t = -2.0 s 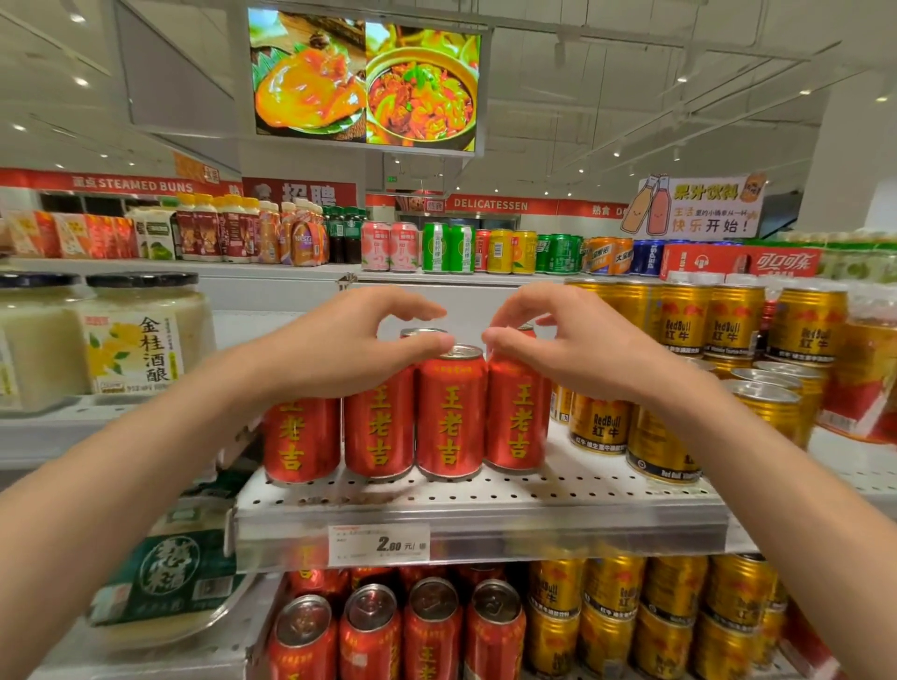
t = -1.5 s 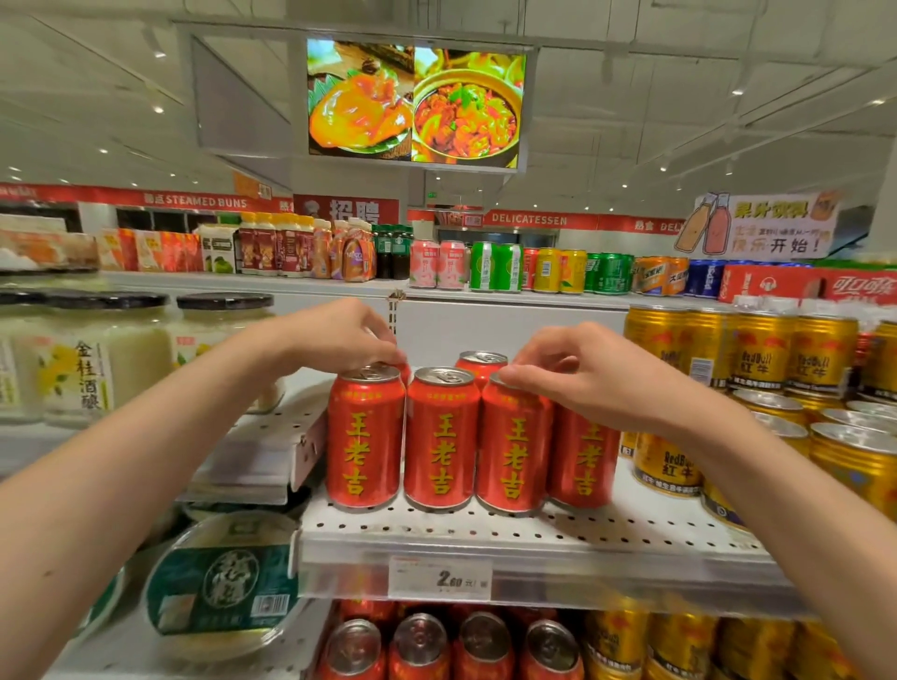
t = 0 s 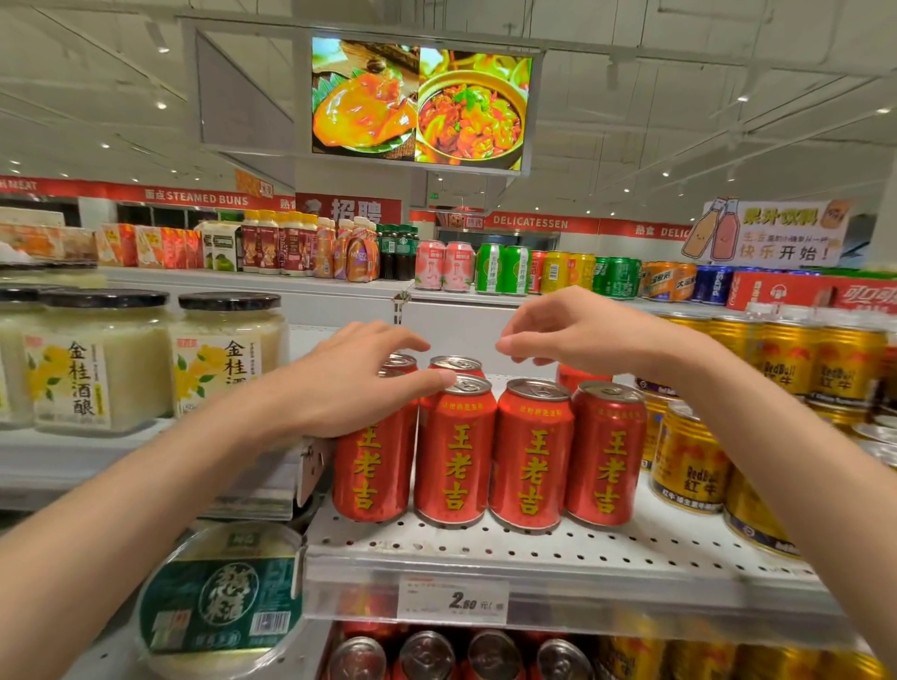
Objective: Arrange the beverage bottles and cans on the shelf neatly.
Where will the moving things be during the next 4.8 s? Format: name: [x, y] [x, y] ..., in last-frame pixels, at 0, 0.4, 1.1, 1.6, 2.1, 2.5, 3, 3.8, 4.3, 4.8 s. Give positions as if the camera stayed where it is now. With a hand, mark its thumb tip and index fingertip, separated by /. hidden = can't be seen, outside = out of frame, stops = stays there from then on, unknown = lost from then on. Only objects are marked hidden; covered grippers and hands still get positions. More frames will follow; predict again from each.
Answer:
red Wanglaoji can: [582, 379] [573, 378] [561, 378] [518, 382] [518, 379] [518, 379] [518, 379] [518, 379] hidden hidden
left hand: [457, 370]/[435, 342] [503, 373]/[482, 366] [487, 371]/[479, 369] [491, 374]/[481, 374] [500, 369]/[474, 372] [480, 476]/[468, 365] [482, 487]/[457, 362] [477, 546]/[474, 471] outside outside
right hand: [496, 339]/[498, 347] [543, 354]/[540, 364] [531, 358]/[539, 347] [498, 357]/[497, 363] [522, 343]/[513, 346] [536, 472]/[512, 372] [572, 460]/[567, 364] [636, 563]/[656, 475] outside outside

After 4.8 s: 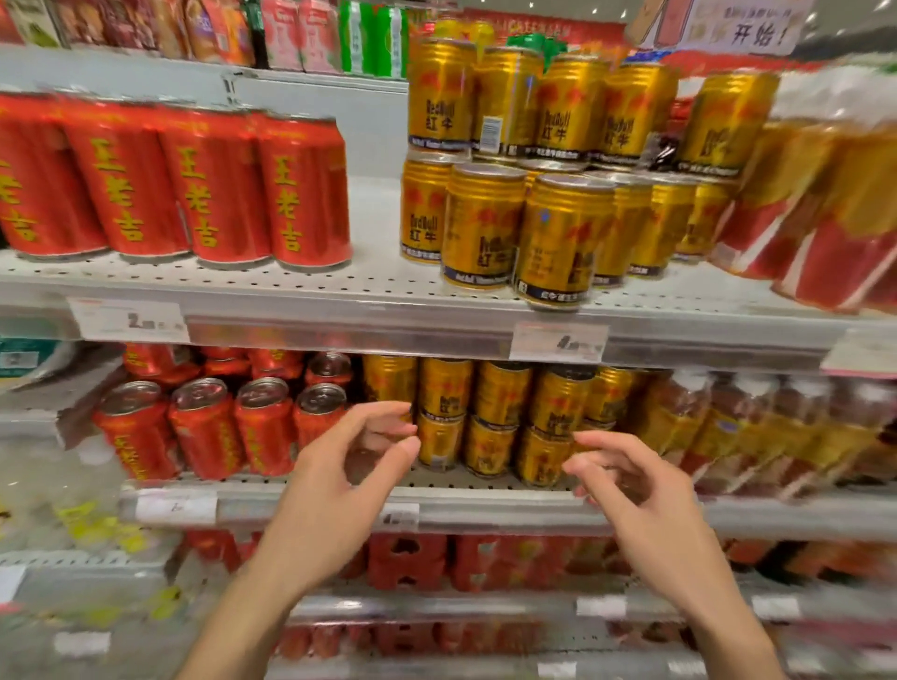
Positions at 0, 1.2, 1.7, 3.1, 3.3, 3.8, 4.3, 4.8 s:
gold Red Bull can: [482, 224] [484, 229] [444, 231] [438, 103] stops
gold Red Bull can: [428, 208] [428, 208] [428, 208] [433, 216] [433, 216] [430, 228] stops
gold Red Bull can: [563, 241] [557, 246] [560, 244] [559, 245] [559, 244] [557, 242] [595, 227] [595, 227]
gold Red Bull can: hidden [544, 181] [544, 181] [544, 181] [544, 181] [544, 181] [507, 224] [505, 221]
left hand: [412, 446]/[416, 414] [519, 237]/[487, 155] [476, 238]/[454, 150] [464, 190]/[434, 114] [462, 190]/[439, 117] [445, 216]/[419, 138] stops
right hand: [576, 460]/[572, 441] [570, 181]/[546, 179] [564, 191]/[546, 173] [552, 204]/[545, 177] [552, 201]/[547, 177] [552, 216]/[545, 163] [482, 201]/[510, 172] [528, 174]/[538, 143]

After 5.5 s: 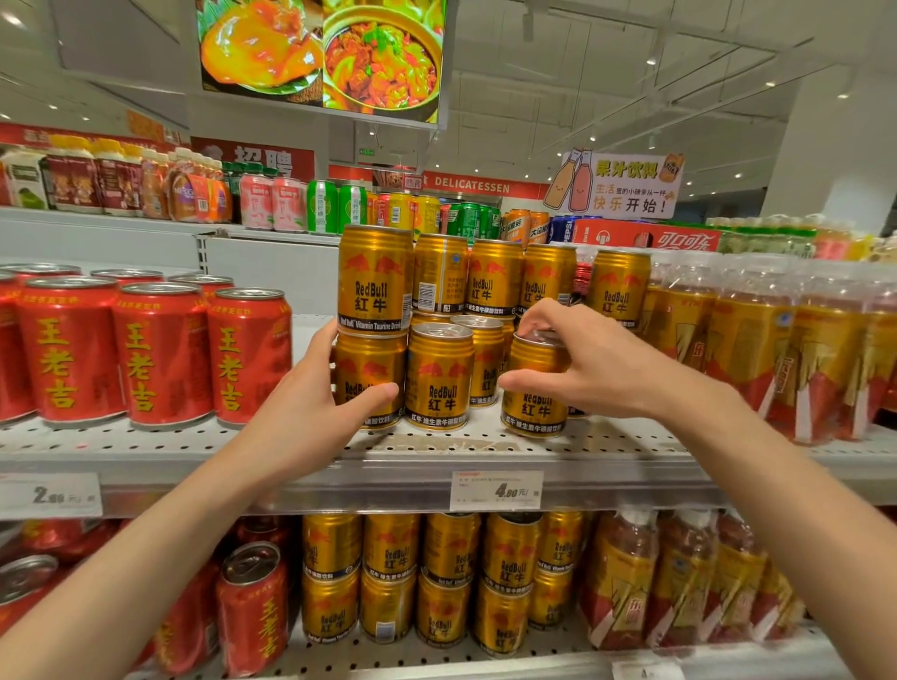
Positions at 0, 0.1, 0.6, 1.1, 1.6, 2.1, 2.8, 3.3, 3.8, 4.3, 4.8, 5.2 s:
gold Red Bull can: [537, 384] [538, 385] [569, 387] stops
gold Red Bull can: [482, 360] [482, 360] [482, 360] [485, 360] [504, 377] [507, 380] [520, 382] [520, 382] [520, 382] [520, 382] [516, 377] [511, 382]
gold Red Bull can: hidden hidden hidden hidden hidden hidden [611, 371] [634, 374] [642, 384] stops
left hand: [396, 382]/[369, 310] [397, 383]/[369, 311] [395, 380]/[368, 309] [397, 382]/[370, 310] [399, 385]/[362, 309] [403, 386]/[366, 310] [575, 372]/[552, 312] [619, 374]/[582, 332] [616, 368]/[581, 326] [516, 346]/[510, 317] [402, 387]/[340, 302] [404, 378]/[363, 311]
right hand: [502, 378]/[515, 334] [503, 382]/[517, 334] [520, 369]/[531, 323] [471, 349]/[491, 328] [476, 350]/[495, 325] [477, 359]/[508, 345] [609, 357]/[582, 330] [619, 370]/[639, 344] [641, 382]/[607, 321] [577, 327]/[561, 295] [497, 369]/[486, 319] [439, 365]/[438, 309]

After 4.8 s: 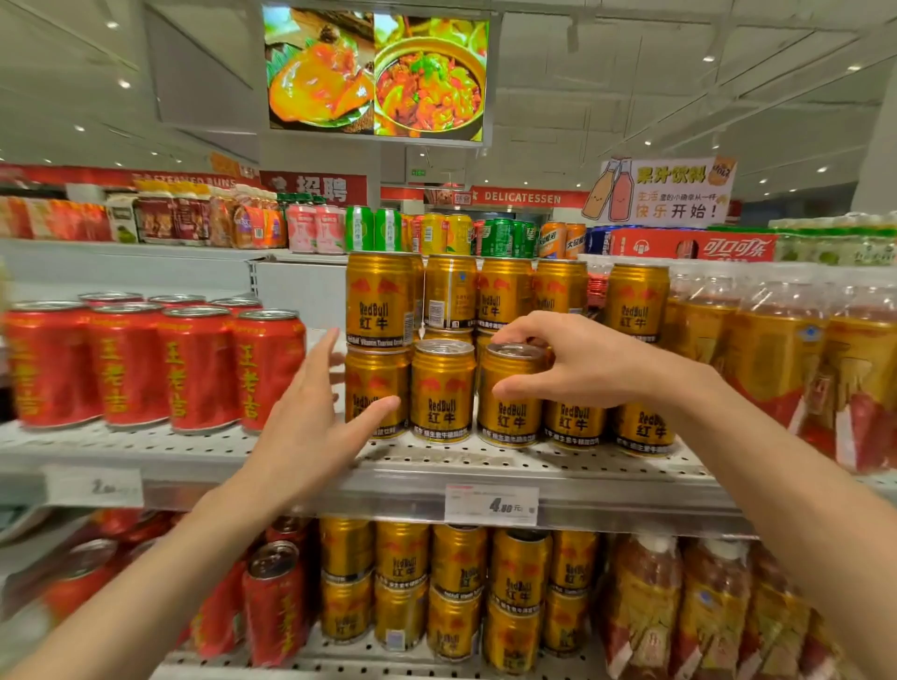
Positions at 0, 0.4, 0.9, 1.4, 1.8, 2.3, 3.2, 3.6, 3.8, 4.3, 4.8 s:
Dongpeng energy drink bottle: [771, 367] [771, 367] [771, 367] [771, 367] [771, 367] [771, 367] [771, 367] [771, 367] [771, 367] [759, 366] [736, 364]
Dongpeng energy drink bottle: [855, 376] [855, 376] [855, 376] [855, 376] [855, 376] [855, 376] [855, 376] [855, 376] [855, 376] [846, 370] [836, 371]
left hand: [400, 401]/[347, 321] [401, 393]/[367, 329] [405, 402]/[372, 334] [405, 405]/[379, 342] [406, 405]/[379, 341] [409, 403]/[381, 342] [602, 659]/[584, 612] [782, 639]/[760, 596] [835, 585]/[823, 543] [868, 354]/[797, 249] [814, 345]/[779, 243]
right hand: [491, 385]/[486, 336] [432, 381]/[441, 327] [467, 379]/[473, 317] [547, 408]/[543, 332] [593, 417]/[586, 327] [599, 414]/[611, 327] [790, 670]/[777, 643] outside outside [896, 302]/[892, 253] [870, 311]/[860, 263]

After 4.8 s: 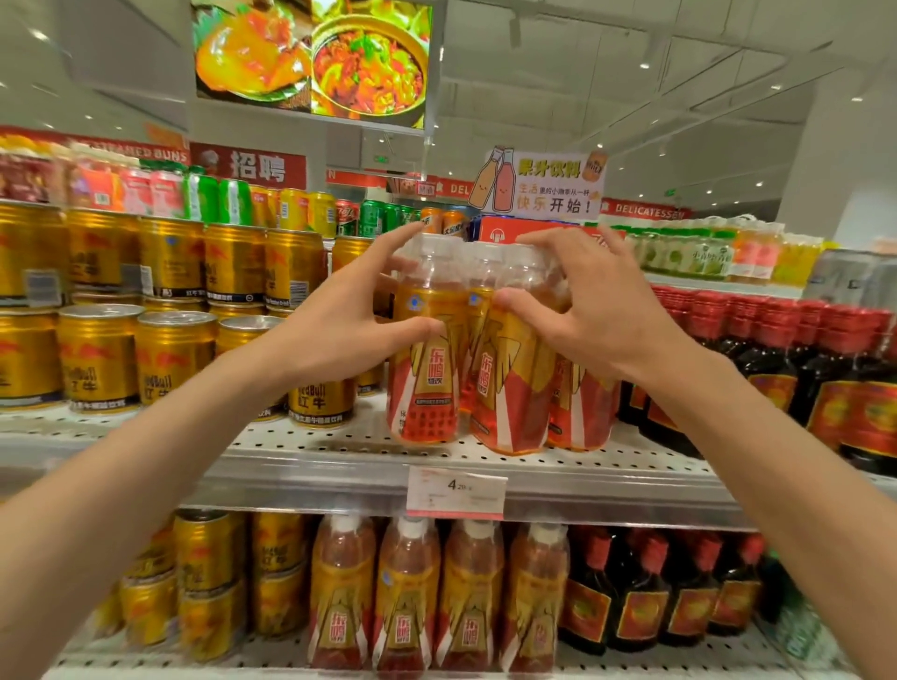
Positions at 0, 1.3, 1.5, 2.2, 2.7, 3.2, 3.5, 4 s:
Dongpeng energy drink bottle: [429, 341] [411, 342] [417, 343] [430, 341] stops
Dongpeng energy drink bottle: [516, 351] [516, 349] [501, 347] stops
left hand: [445, 318]/[423, 212] [447, 293]/[425, 221] [459, 305]/[431, 206] [458, 342]/[431, 213] [473, 371]/[393, 271] [464, 370]/[405, 294] [463, 367]/[421, 309] [468, 371]/[408, 307]
right hand: [500, 286]/[520, 240] [493, 304]/[514, 230] [494, 308]/[499, 226] [505, 308]/[498, 232] [565, 339]/[639, 262] [569, 390]/[604, 328] [562, 378]/[607, 329] [548, 380]/[614, 329]

